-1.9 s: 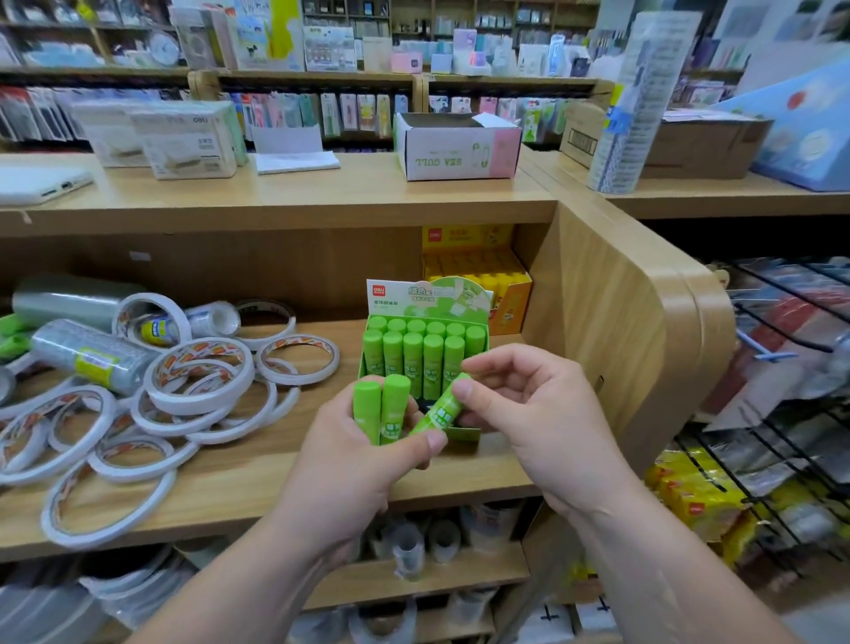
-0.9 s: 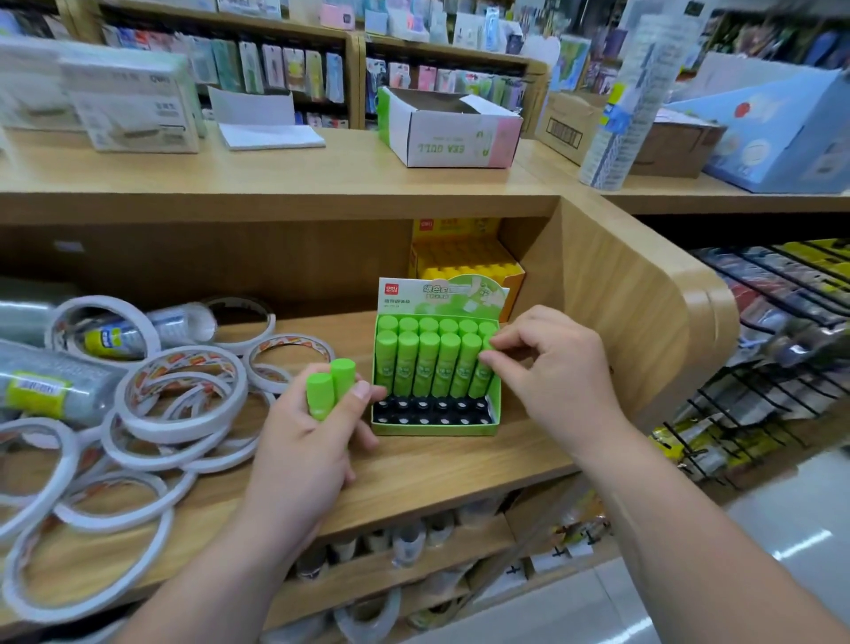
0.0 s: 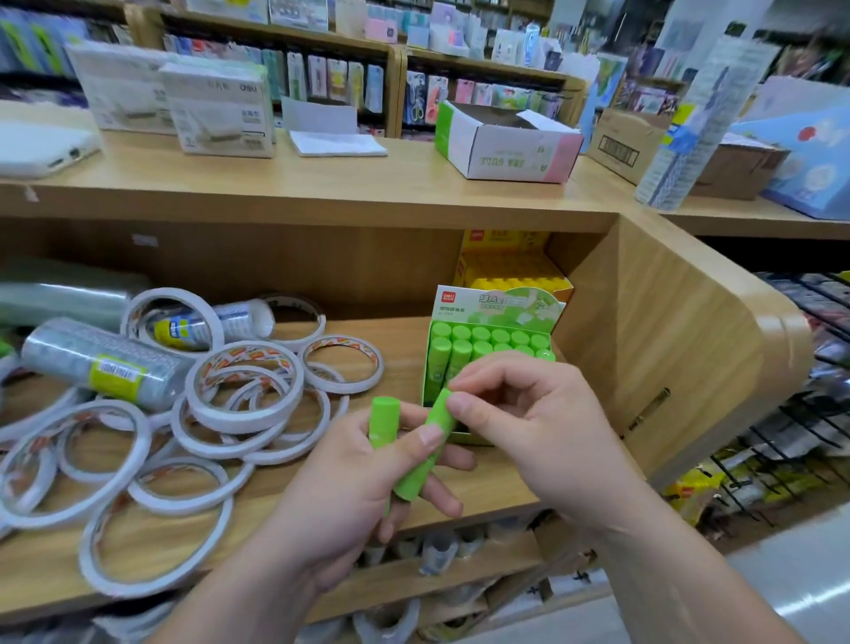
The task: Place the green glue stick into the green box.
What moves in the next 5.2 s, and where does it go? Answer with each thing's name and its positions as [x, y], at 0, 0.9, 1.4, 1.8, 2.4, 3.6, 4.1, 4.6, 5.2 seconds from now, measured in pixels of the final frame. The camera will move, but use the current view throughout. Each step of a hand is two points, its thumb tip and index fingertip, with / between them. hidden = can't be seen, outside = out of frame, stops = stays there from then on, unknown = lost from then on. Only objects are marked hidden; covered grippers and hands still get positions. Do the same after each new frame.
green glue stick: [425, 447] [433, 408] [432, 376] [428, 383] [441, 378] [441, 378] [441, 378] hidden hidden
green glue stick: [384, 422] [362, 412] [340, 434] [356, 431] [453, 419] [462, 389] [459, 384] hidden hidden
left hand: [443, 423]/[442, 425] [413, 418]/[417, 413] [342, 386]/[359, 406] [367, 386]/[387, 397] [461, 401]/[491, 394] [436, 427]/[432, 417] [164, 479]/[143, 456] outside outside
right hand: [450, 403]/[453, 396] [472, 380]/[471, 364] [449, 363]/[452, 357] [443, 369]/[445, 365] [474, 385]/[475, 377] [477, 367]/[478, 351] [245, 450]/[239, 426] outside outside

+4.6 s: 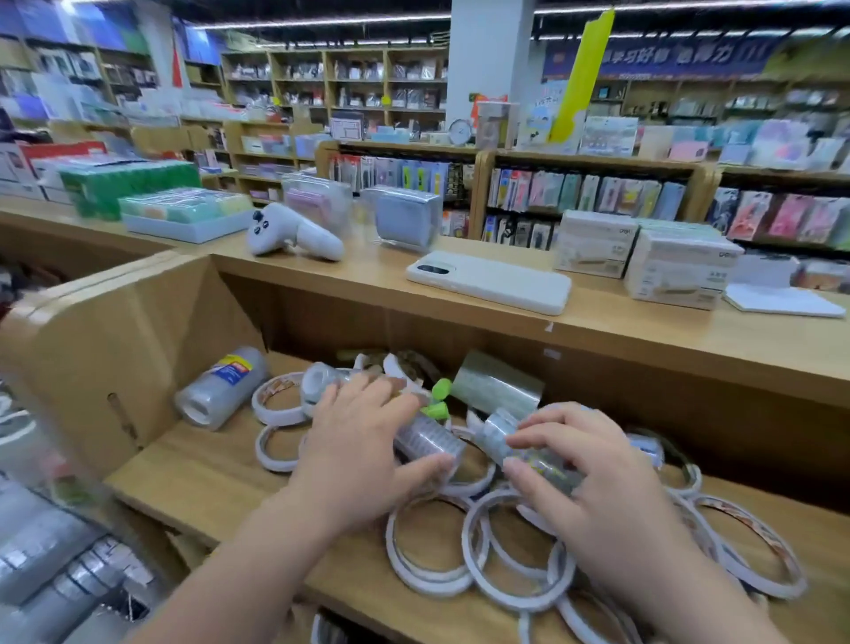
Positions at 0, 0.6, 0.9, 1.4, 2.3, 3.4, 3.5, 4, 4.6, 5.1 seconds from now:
green glue stick: [441, 389] [438, 388] [441, 371] [478, 395] [436, 394] [527, 421] [517, 417] [478, 399] [458, 399] [465, 401]
green glue stick: [436, 412] [436, 412] [436, 412] [436, 412] [418, 420] [474, 407] [463, 410] [444, 401] stops
green glue stick: hidden [358, 352] [358, 352] [358, 352] [358, 352] [358, 352] [359, 352] [365, 354] [373, 356] [379, 355]
long clear tape stack with yellow label: [420, 436] [383, 423] [382, 436] [378, 445] [374, 440] [417, 458] stops
left hand: [450, 453]/[425, 401] [360, 449]/[366, 404] [355, 447]/[376, 413] [362, 448]/[370, 433] [350, 451]/[357, 419] [370, 418]/[367, 391] [343, 373]/[342, 355] [346, 350]/[331, 364] [367, 358]/[353, 367] [372, 373]/[357, 376]
right hand: [504, 467]/[500, 449] [448, 388]/[418, 364] [438, 369]/[436, 356] [480, 361]/[449, 355] [420, 414]/[425, 387] [487, 400]/[495, 387] [478, 398]/[484, 383] [446, 377]/[448, 371] [427, 373]/[437, 368] [435, 380]/[436, 368]

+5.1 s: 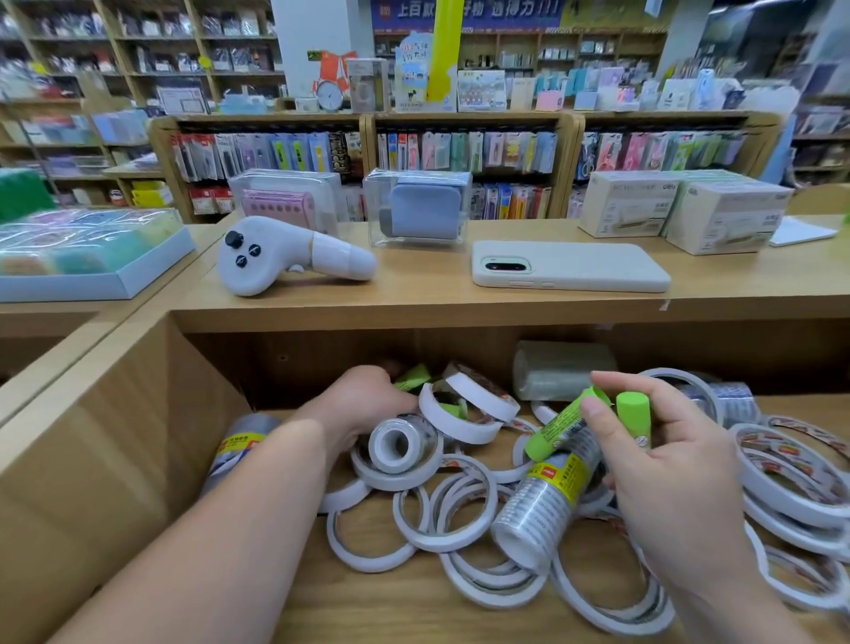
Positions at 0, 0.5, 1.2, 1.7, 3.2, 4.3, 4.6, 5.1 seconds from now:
green glue stick: [635, 418] [652, 427] [654, 424] [830, 501] outside outside outside outside
green glue stick: [567, 424] [577, 429] [565, 424] [710, 470] outside outside outside outside
green glue stick: [412, 378] [405, 394] [339, 395] [523, 488] outside outside outside outside
green glue stick: [446, 410] [450, 408] [378, 410] [670, 505] outside outside outside outside
left hand: [425, 404]/[404, 412] [428, 408]/[393, 402] [369, 401]/[347, 406] [627, 499]/[624, 476] outside outside outside outside
right hand: [588, 403]/[587, 390] [608, 410]/[603, 391] [597, 400]/[596, 387] [753, 450]/[721, 435] outside outside outside outside

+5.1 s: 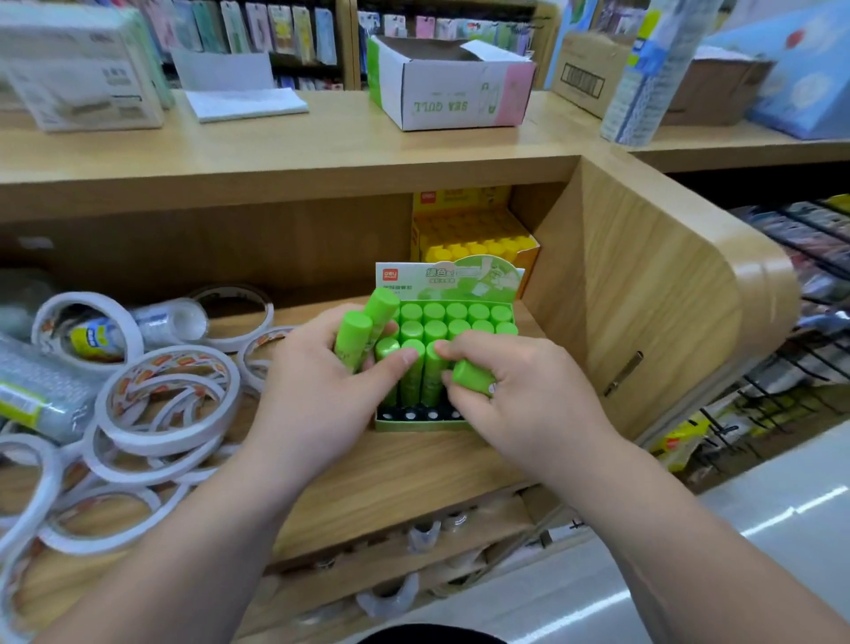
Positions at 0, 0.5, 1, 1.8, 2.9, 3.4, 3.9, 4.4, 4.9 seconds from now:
green glue stick: [474, 378] [537, 371] [473, 351] [472, 358] [456, 371] stops
green glue stick: [352, 340] [327, 342] [348, 363] [351, 373] [356, 375] [343, 351] [433, 366] [366, 353] [380, 363]
green glue stick: [380, 315] [356, 308] [382, 343] [381, 346] [384, 352] [384, 348] [529, 366] [499, 366] [498, 371]
left hand: [411, 352]/[395, 337] [387, 326]/[387, 326] [398, 359]/[391, 359] [407, 376]/[389, 361] [396, 370]/[391, 364] [380, 358]/[383, 351] [488, 362]/[485, 364] [372, 339]/[390, 343] [373, 350]/[406, 309]
right hand: [447, 379]/[434, 352] [534, 325]/[502, 295] [495, 336]/[502, 310] [493, 342]/[492, 323] [472, 354]/[462, 344] [476, 339]/[479, 303] [528, 342]/[527, 313] [489, 353]/[497, 338] [494, 343]/[489, 336]

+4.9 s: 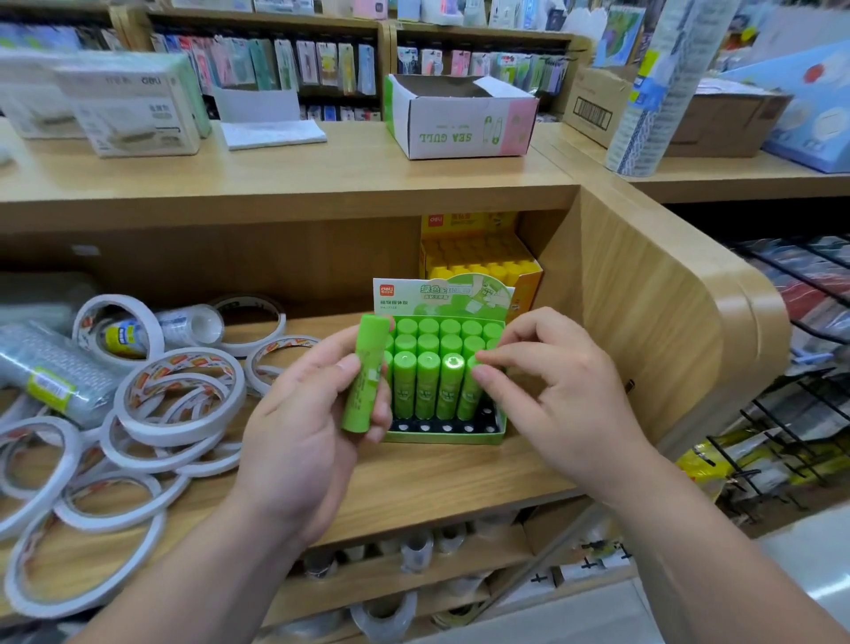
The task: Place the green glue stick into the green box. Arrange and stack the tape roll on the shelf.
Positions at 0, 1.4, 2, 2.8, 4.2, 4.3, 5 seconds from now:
green glue stick: [365, 373] [443, 313] [443, 313] [443, 313] hidden hidden hidden
green glue stick: [471, 388] [439, 319] [439, 319] [439, 319] hidden hidden hidden
green glue stick display box: [440, 361] [437, 364] [383, 324] [375, 293] stops
bunch of white tape rolls: [179, 396] [179, 396] [179, 396] [179, 396] [108, 435] [65, 453] outside
left hand: [360, 361]/[395, 324] [423, 443]/[378, 341] [377, 384]/[333, 353] [365, 338]/[315, 335] [45, 540]/outside outside outside
right hand: [480, 361]/[478, 355] [480, 428]/[487, 371] [427, 357]/[432, 290] [430, 359]/[425, 332] [104, 542]/[142, 350] [53, 560]/[102, 356] outside/[44, 363]

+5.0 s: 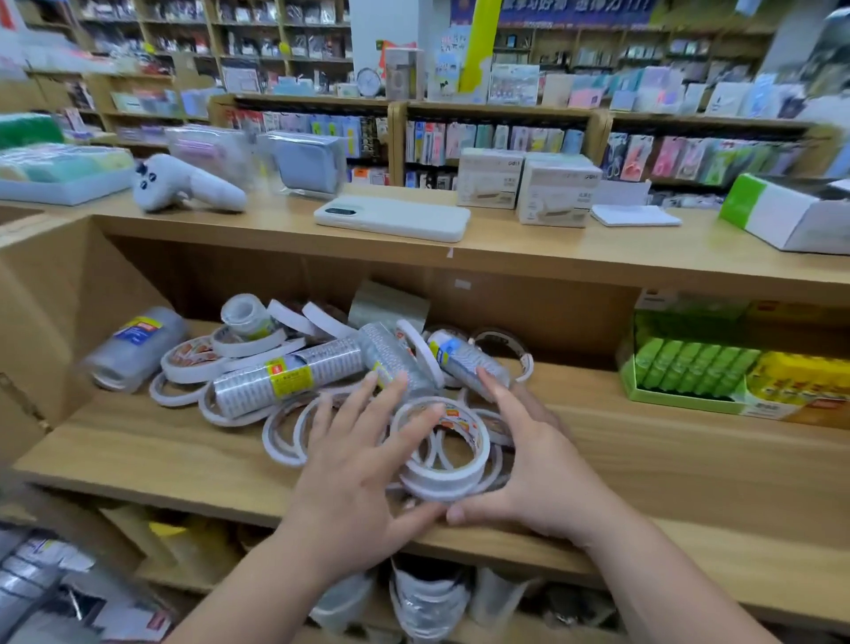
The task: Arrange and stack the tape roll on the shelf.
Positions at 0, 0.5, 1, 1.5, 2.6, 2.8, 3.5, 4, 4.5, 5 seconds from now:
clear tape stack with blue and yellow label: [467, 363] [528, 380] [541, 373] [544, 376] [626, 378] [615, 371] [612, 335] stops
clear tape stack with yellow label: [392, 360] [392, 360] [372, 348] [378, 342] [568, 363] [566, 361] [571, 335] stops
bunch of white tape rolls: [440, 447] [461, 438] [468, 436] [468, 436] [468, 436] [468, 436] [468, 436] [468, 436] [440, 437] [413, 416]
left hand: [449, 500]/[439, 405] [482, 478]/[453, 411] [439, 358]/[397, 367] [412, 355]/[368, 324] [602, 351]/[576, 307] [593, 360]/[572, 321] [587, 337]/[541, 323] [555, 377]/[532, 333] [447, 481]/[399, 430] [399, 456]/[374, 425]
right hand: [450, 524]/[477, 365] [568, 375]/[588, 371] [568, 369]/[590, 321] [549, 385]/[577, 339] [629, 404]/[651, 377] [621, 400]/[647, 382] [628, 387]/[619, 350] [553, 406]/[552, 371] [460, 512]/[456, 363] [454, 434]/[454, 379]

